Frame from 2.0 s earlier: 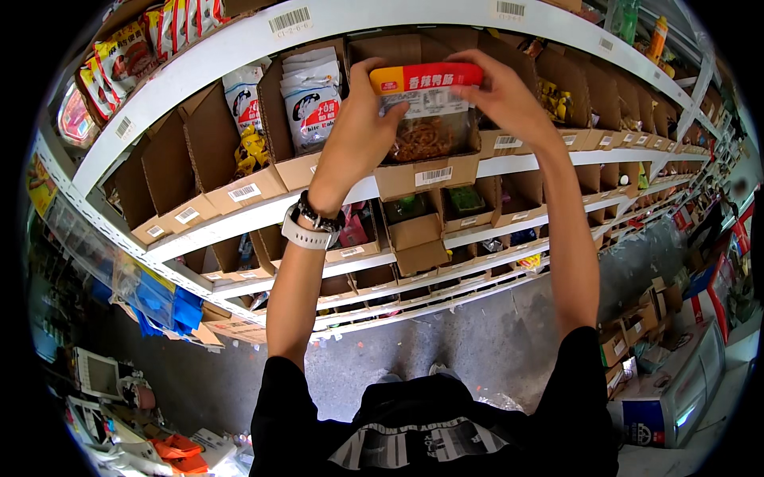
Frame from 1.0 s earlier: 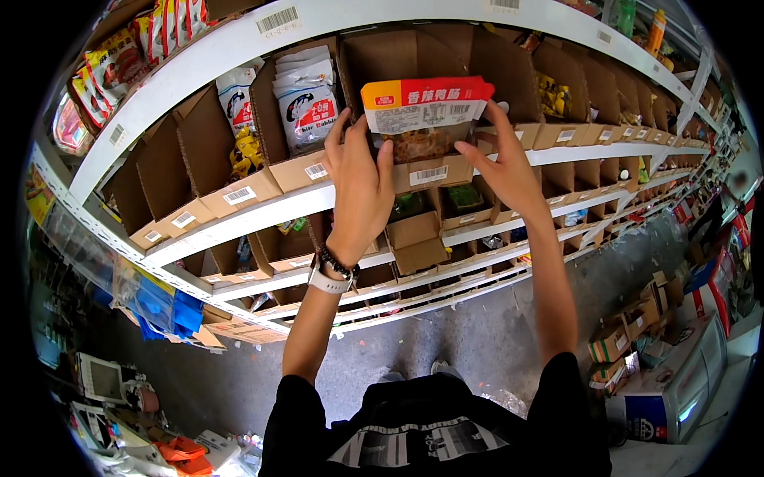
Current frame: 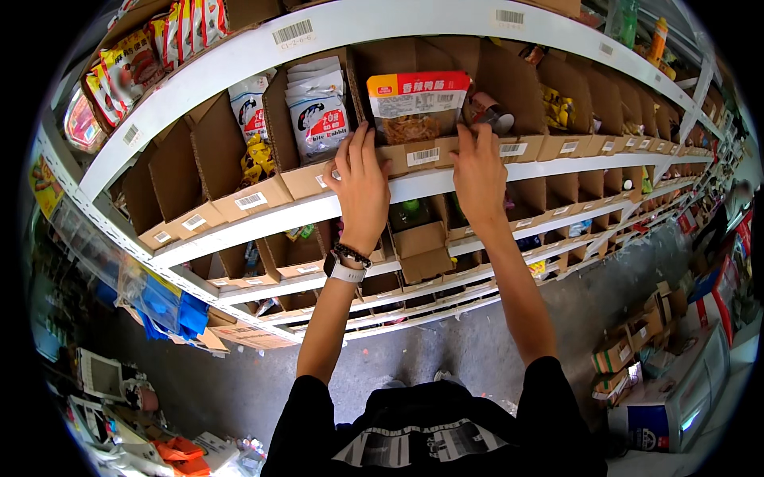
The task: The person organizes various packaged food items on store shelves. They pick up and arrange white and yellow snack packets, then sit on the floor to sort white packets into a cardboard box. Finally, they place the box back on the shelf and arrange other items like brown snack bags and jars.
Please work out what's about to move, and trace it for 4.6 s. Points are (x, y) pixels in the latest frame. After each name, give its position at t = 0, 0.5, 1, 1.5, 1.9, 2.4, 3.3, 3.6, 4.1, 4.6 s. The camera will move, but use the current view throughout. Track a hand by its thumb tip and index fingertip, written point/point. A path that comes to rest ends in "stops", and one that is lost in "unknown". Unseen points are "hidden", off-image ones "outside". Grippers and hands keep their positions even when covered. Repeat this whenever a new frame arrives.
cardboard bin with barcode label: (504, 107) (504, 107) (507, 110) (538, 147) (554, 173) (551, 189) (527, 139) stops
clear jar with pink label and silver lid: (476, 116) (476, 116) (476, 116) (476, 116) (476, 116) (476, 116) (499, 146) (514, 128) (510, 139) (507, 150)
left hand: (385, 163)/(371, 132) (398, 190)/(387, 153) (452, 239)/(452, 211) (493, 264)/(492, 237) (504, 258)/(482, 219) (500, 235)/(481, 210) (496, 171)/(474, 163) (497, 156)/(472, 137) (519, 174)/(501, 139) (513, 187)/(484, 133)
right hand: (462, 154)/(464, 128) (460, 169)/(467, 143) (503, 158)/(508, 137) (529, 213)/(539, 194) (534, 250)/(546, 234) (537, 273)/(545, 257) (515, 169)/(511, 133) (533, 147)/(524, 93) (524, 138)/(506, 110) (523, 157)/(502, 124)

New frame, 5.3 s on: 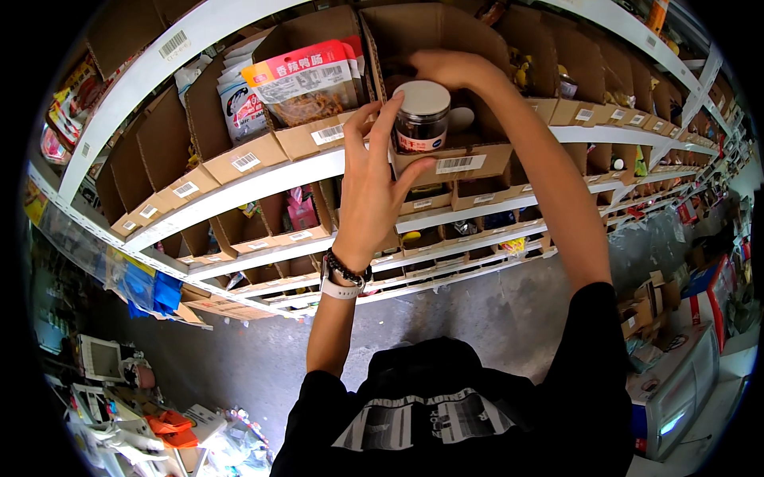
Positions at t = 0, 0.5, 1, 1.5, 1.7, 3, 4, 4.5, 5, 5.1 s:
cardboard bin with barcode label: (442, 101) (440, 100) (442, 93) (429, 85) (430, 85) (434, 86) (425, 83) stops
clear jar with pink label and silver lid: (420, 117) (417, 117) (422, 113) (407, 105) stops
clear jar with pink label and silver lid: hidden hidden (401, 70) (480, 41) (495, 34) (462, 99) (452, 87) stops
clear jar with pink label and silver lid: (458, 119) (458, 119) (458, 119) (458, 119) (458, 119) hidden (410, 72) (416, 47) (403, 59) (394, 68)
left hand: (429, 163)/(392, 96) (427, 161)/(394, 99) (426, 157)/(395, 97) (418, 145)/(382, 88) (416, 138)/(378, 86) (409, 140)/(400, 85) (410, 150)/(400, 96) (410, 149)/(398, 93) stops
right hand: (404, 82)/(405, 68) (397, 85)/(393, 69) (392, 76)/(389, 63) (521, 28)/(515, 22) (551, 53)/(533, 38) (447, 94)/(451, 74) (422, 96)/(428, 81) (422, 46)/(429, 26) (395, 70)/(390, 49) (390, 73)/(383, 57)

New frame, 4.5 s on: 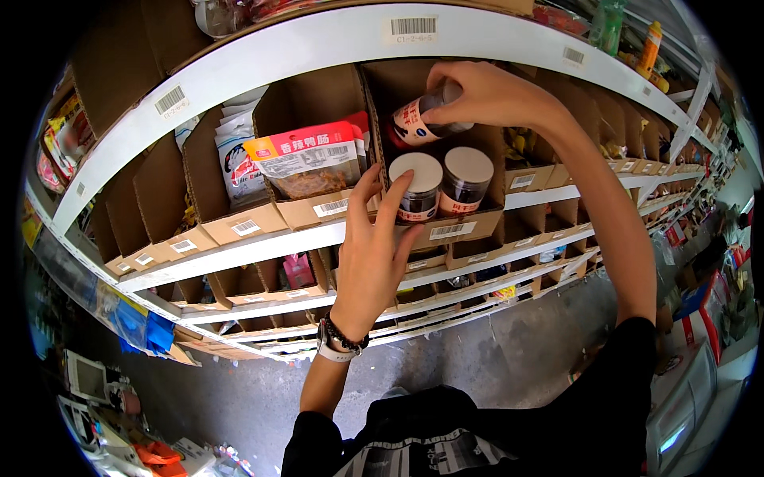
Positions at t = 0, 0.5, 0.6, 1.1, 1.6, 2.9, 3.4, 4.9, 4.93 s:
cardboard bin with barcode label: (434, 157) (439, 160) (437, 158) (440, 159) (437, 159) (436, 149) (439, 151) (447, 168) (447, 168)
clear jar with pink label and silver lid: (466, 180) (466, 180) (466, 180) (466, 180) (466, 180) (466, 180) (466, 180) (445, 153) (446, 154)
clear jar with pink label and silver lid: (426, 117) (414, 131) (403, 140) (409, 125) (404, 131) stops
red and yellow snack packet: hidden hidden hidden hidden hidden (473, 107) (491, 132) (498, 130) (500, 128)
left hand: (417, 228)/(409, 174) (418, 227)/(408, 172) (418, 227)/(408, 172) (419, 227)/(407, 172) (412, 230)/(382, 172) (415, 227)/(392, 180) (417, 226)/(393, 177) (455, 127)/(431, 116) (455, 125)/(432, 116)
right hand: (433, 119)/(439, 91) (405, 143)/(399, 116) (399, 146)/(391, 123) (416, 136)/(392, 103) (388, 118)/(391, 98) (518, 98)/(503, 83) (512, 125)/(499, 113) (523, 122)/(533, 112) (527, 121)/(537, 109)

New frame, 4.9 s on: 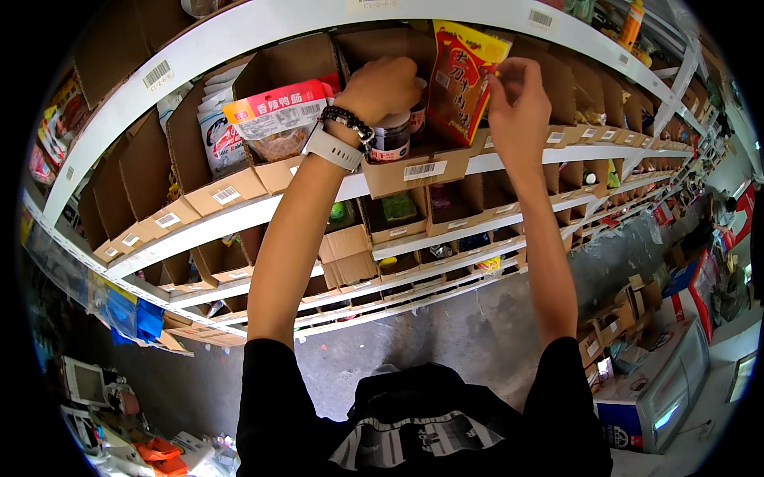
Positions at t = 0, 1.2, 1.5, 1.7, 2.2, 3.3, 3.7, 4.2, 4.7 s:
cardboard bin with barcode label: (413, 119) (413, 119) (413, 119) (413, 119) (413, 119) (413, 119) (413, 119) (413, 119) (400, 108)
red and yellow snack packet: (463, 83) (434, 70) (430, 100) (430, 98) (426, 107) (424, 106) (422, 101) stops
left hand: (423, 88)/(401, 81) (402, 51)/(397, 38) (399, 53)/(400, 37) (395, 53)/(401, 36) (387, 65)/(406, 37) (380, 127)/(396, 99) (376, 130)/(391, 102) (363, 199)/(369, 163) (381, 217)/(377, 177)
right hand: (491, 78)/(501, 67) (464, 67)/(483, 50) (457, 92)/(464, 79) (459, 90)/(464, 84) (456, 87)/(454, 87) (456, 77)/(461, 85) (453, 72)/(468, 84) (476, 128)/(494, 115) (447, 170)/(456, 159)

